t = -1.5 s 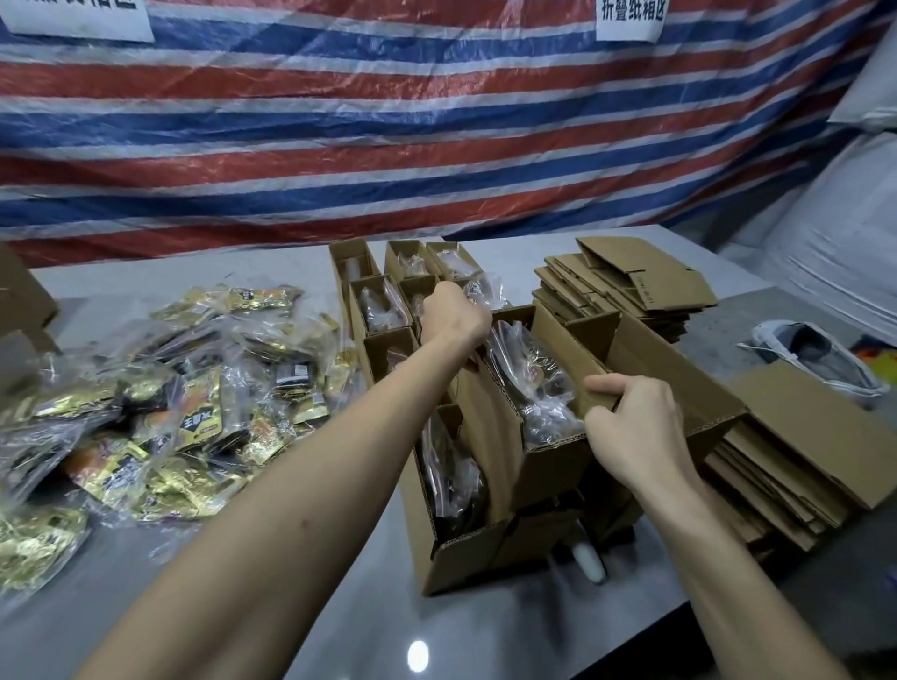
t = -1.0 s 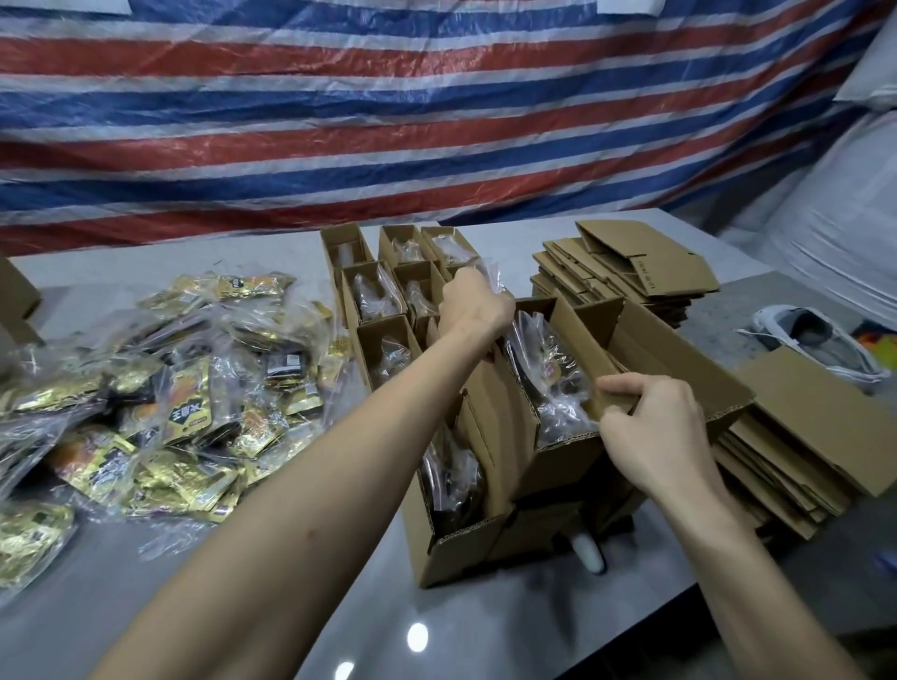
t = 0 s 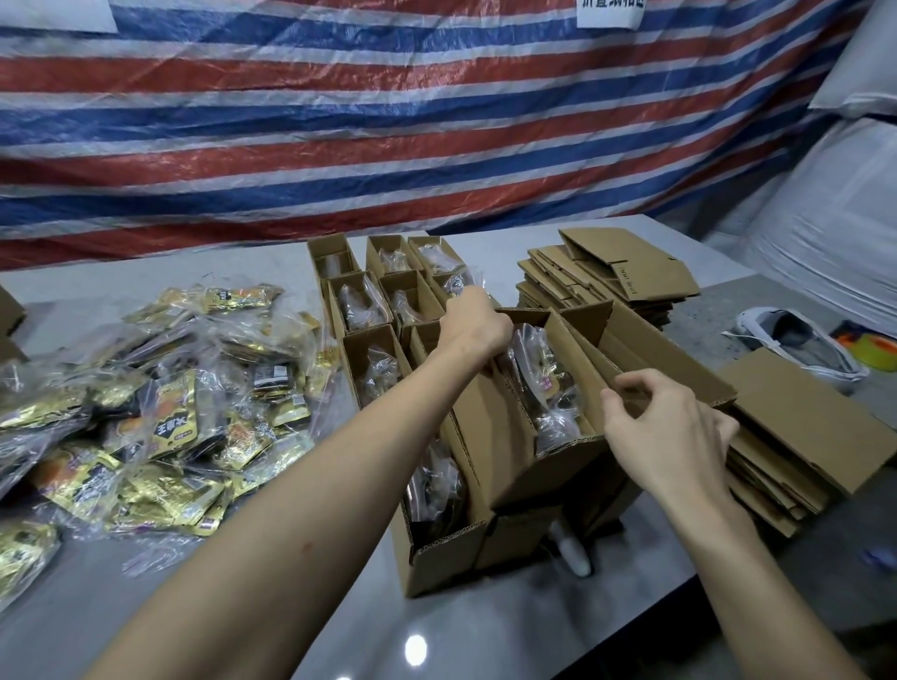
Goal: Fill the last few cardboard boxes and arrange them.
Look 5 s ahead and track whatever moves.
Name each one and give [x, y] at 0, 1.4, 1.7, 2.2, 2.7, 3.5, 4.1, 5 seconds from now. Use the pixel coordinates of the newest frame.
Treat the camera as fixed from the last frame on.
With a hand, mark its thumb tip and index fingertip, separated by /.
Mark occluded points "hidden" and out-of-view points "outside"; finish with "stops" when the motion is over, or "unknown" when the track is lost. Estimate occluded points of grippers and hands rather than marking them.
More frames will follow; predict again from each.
open cardboard box of snack bags: [533, 407] [508, 414] [491, 416] [483, 419] [441, 397] stops
open cardboard box of snack bags: [652, 367] [629, 379] [619, 387] [612, 389] [593, 408] hidden hidden hidden
left hand: [487, 323]/[496, 327] [443, 360]/[448, 364] [429, 369]/[434, 375] [422, 372]/[425, 381] [346, 350]/[352, 363] outside unknown
right hand: [607, 385]/[612, 382] [585, 377]/[594, 394] [578, 378]/[593, 389] [578, 379]/[593, 381] [374, 359]/[377, 349] [46, 572]/outside [15, 566]/outside [159, 553]/[175, 505]

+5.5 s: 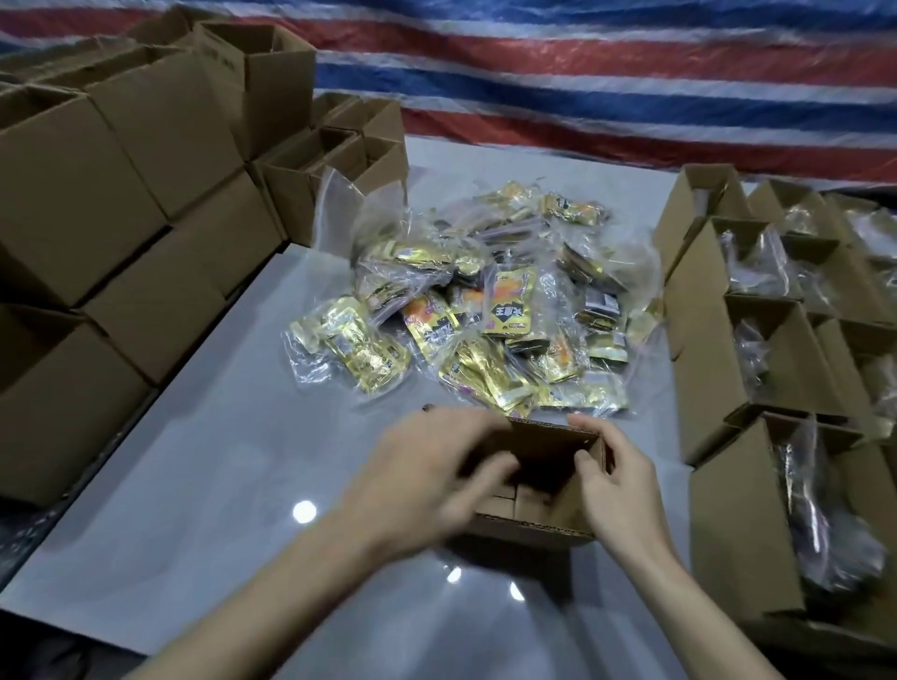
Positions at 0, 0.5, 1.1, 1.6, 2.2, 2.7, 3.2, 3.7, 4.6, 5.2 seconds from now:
small brown cardboard box: [512, 480] [507, 478] [492, 483] [487, 490] [485, 506] [486, 496] [492, 494] [489, 493] [485, 496] [493, 534]
clear bag of gold snack packets: [359, 345] [359, 345] [392, 361] [423, 314] [478, 432] [495, 490] [519, 501] [489, 511] stops
clear bag of gold snack packets: [307, 349] [307, 349] [307, 349] [307, 349] [307, 349] [307, 349] [307, 349] [307, 349] [332, 370] [408, 365]
left hand: [513, 459]/[513, 426] [370, 400]/[354, 394] [378, 322]/[373, 326] [390, 219]/[431, 244] [461, 367]/[478, 394] [491, 457]/[465, 475] [523, 448]/[513, 467] [319, 385]/[322, 380] [276, 340]/[285, 347] [395, 243]/[398, 273]
right hand: [581, 455]/[563, 420] [583, 445]/[573, 404] [574, 446]/[557, 434] [559, 433]/[550, 427] [558, 423]/[562, 415] [550, 431]/[548, 430] [547, 445]/[539, 447] [545, 449]/[537, 442] [554, 483]/[545, 455] [571, 520]/[556, 482]

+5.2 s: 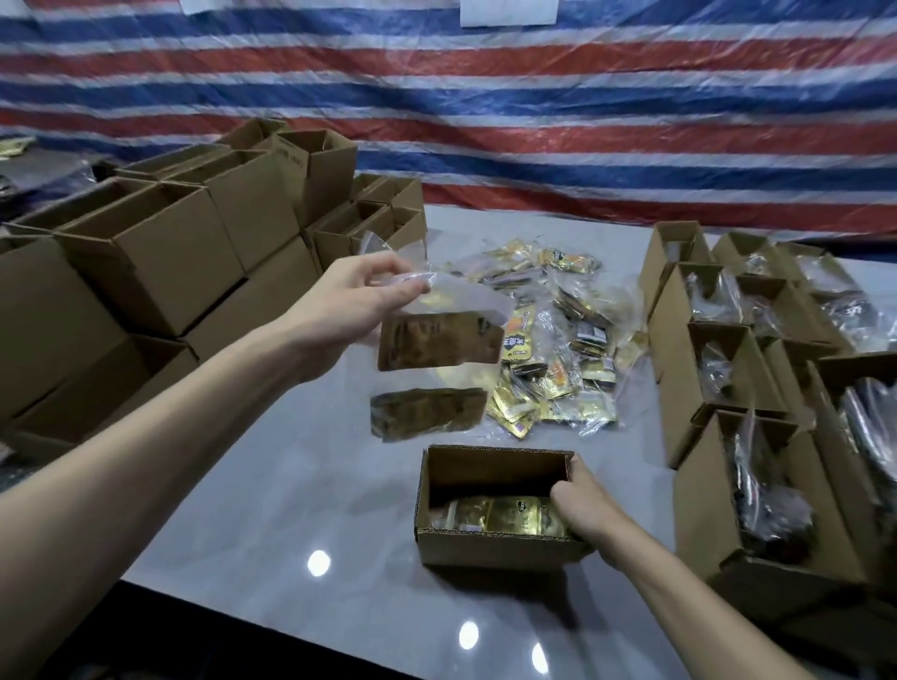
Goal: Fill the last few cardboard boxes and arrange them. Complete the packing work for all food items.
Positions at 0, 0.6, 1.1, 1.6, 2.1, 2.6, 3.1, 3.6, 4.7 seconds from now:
open cardboard box of snack bags: [862, 442] [862, 442] [862, 442] [862, 442] [862, 442] [862, 442] [862, 442] [869, 424] outside
small brown cardboard box: [500, 508] [498, 514] [492, 513] [486, 504] [477, 504] [503, 471] [549, 373] [705, 393] [828, 434]
clear bag of gold snack packets: [435, 358] [509, 403] [508, 454] [502, 473] [527, 484] [539, 459] [599, 382] [787, 395] outside
left hand: [429, 274]/[430, 293] [466, 320]/[470, 328] [503, 394]/[500, 400] [497, 485]/[472, 503] [509, 484]/[498, 499] [500, 428]/[483, 428] [552, 403]/[559, 398] [684, 393]/[700, 388] [841, 418]/[843, 403]
right hand: [563, 494]/[550, 466] [551, 454]/[540, 476] [560, 457]/[542, 476] [554, 457]/[545, 460] [554, 487]/[546, 474] [590, 503]/[583, 474] [636, 412]/[643, 415] outside outside

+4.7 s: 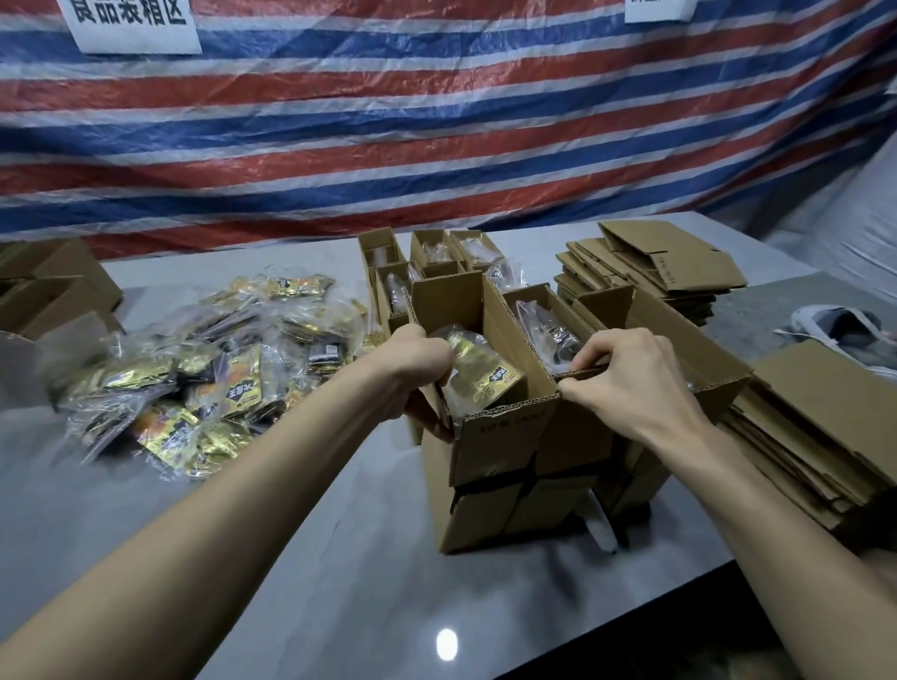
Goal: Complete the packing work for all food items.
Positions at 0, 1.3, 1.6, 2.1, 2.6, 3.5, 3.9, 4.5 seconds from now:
open cardboard box of snack bags: [558, 372] [540, 373] [518, 336] stops
small brown cardboard box: [481, 376] [463, 393] [458, 404] stops
small brown cardboard box: outside outside outside outside outside outside [20, 491] [283, 531]
clear bag of gold snack packets: [479, 374] [454, 380] stops
left hand: [431, 377]/[443, 361] [436, 334]/[412, 361] [392, 312]/[389, 347] [156, 416]/[174, 423] outside unknown
right hand: [561, 385]/[571, 382] [550, 387]/[524, 355] [524, 350]/[500, 329] [220, 428]/[185, 422] [162, 508]/[119, 496] [182, 455]/[147, 446] [195, 413]/[211, 395] [327, 481]/[303, 474]

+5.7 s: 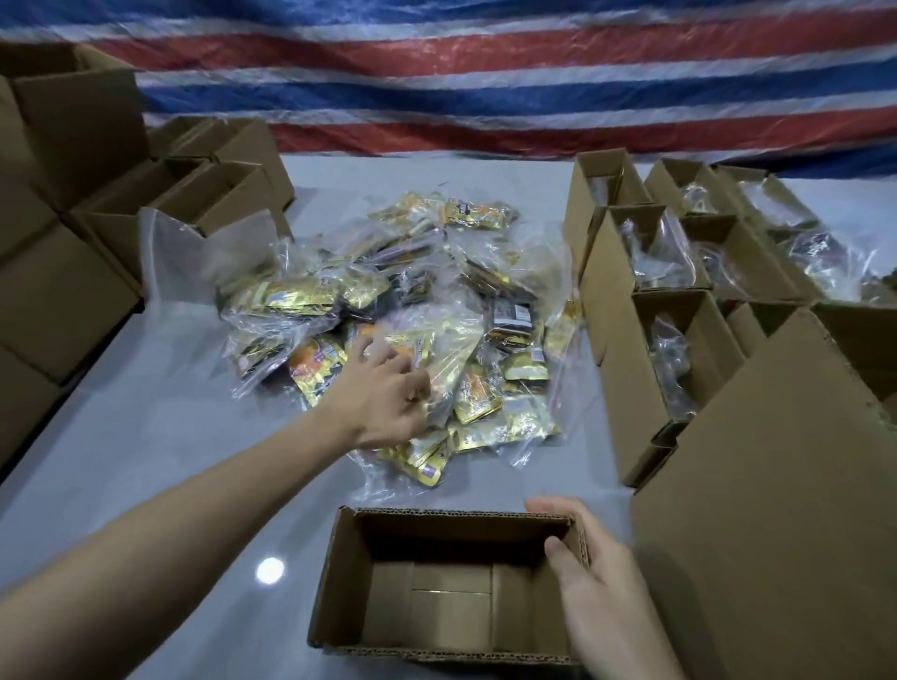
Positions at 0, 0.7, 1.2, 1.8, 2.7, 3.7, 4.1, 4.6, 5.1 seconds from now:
small brown cardboard box: [451, 586] [444, 585] [445, 579] [442, 585] [439, 599] [425, 600] stops
clear bag of gold snack packets: [421, 351] [411, 381] [451, 270] [706, 405] [479, 597] [445, 616] stops
clear bag of gold snack packets: hidden hidden [454, 377] [454, 377] [454, 377] [454, 377] [454, 377] [444, 408] [444, 410]
left hand: [421, 410]/[416, 400] [360, 361]/[365, 372] [406, 154]/[413, 163] unknown
right hand: [549, 544]/[519, 520] [551, 535]/[523, 514] [549, 537]/[527, 528] [526, 515]/[521, 524] [530, 523]/[517, 535] [516, 531]/[503, 526] stops

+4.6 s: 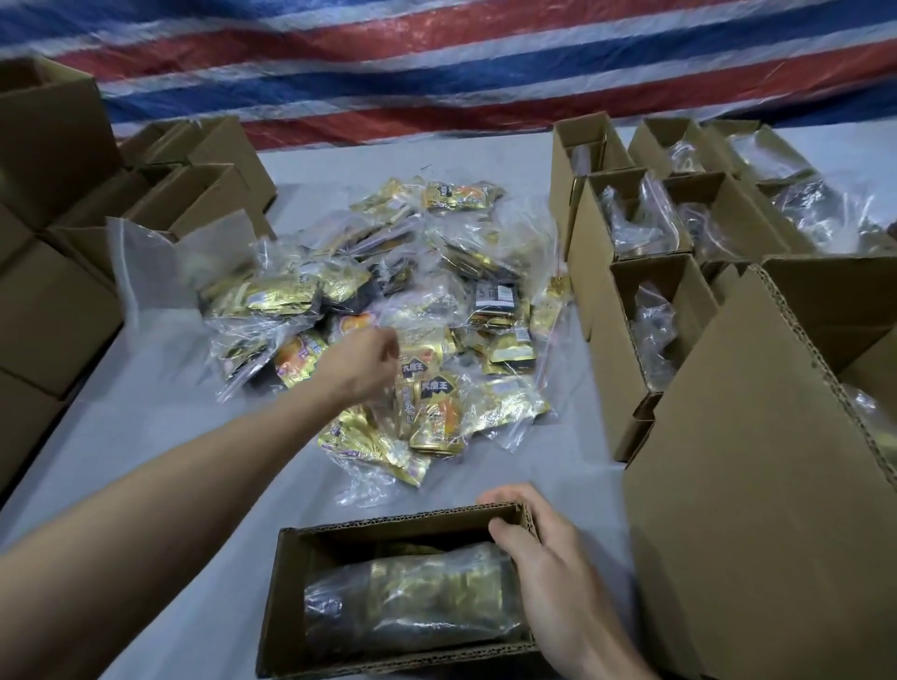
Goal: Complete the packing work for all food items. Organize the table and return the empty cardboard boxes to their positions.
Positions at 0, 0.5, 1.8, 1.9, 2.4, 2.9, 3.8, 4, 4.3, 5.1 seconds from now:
small brown cardboard box: [399, 592] [401, 586] [415, 589] [415, 591] [419, 592] [424, 571] [404, 592] [428, 578] [501, 558] [621, 560]
clear bag of gold snack packets: [425, 395] [426, 397] [300, 574] [328, 568] [391, 606] [430, 604] [404, 579] [433, 567] [495, 564] [622, 547]
left hand: [387, 356]/[397, 358] [368, 348]/[361, 374] [230, 195]/[290, 357] [263, 279]/[355, 395] [360, 445]/[399, 484] [374, 576]/[395, 572] [395, 596]/outside [410, 571]/[364, 621] [459, 557]/[454, 569] [575, 516]/[561, 529]
right hand: [491, 518]/[480, 504] [493, 518]/[479, 508] [497, 492]/[483, 512] [499, 489]/[483, 509] [498, 494]/[488, 507] [498, 492]/[493, 475] [532, 565]/[503, 537] [547, 601]/[522, 560] [575, 609]/[588, 590] outside

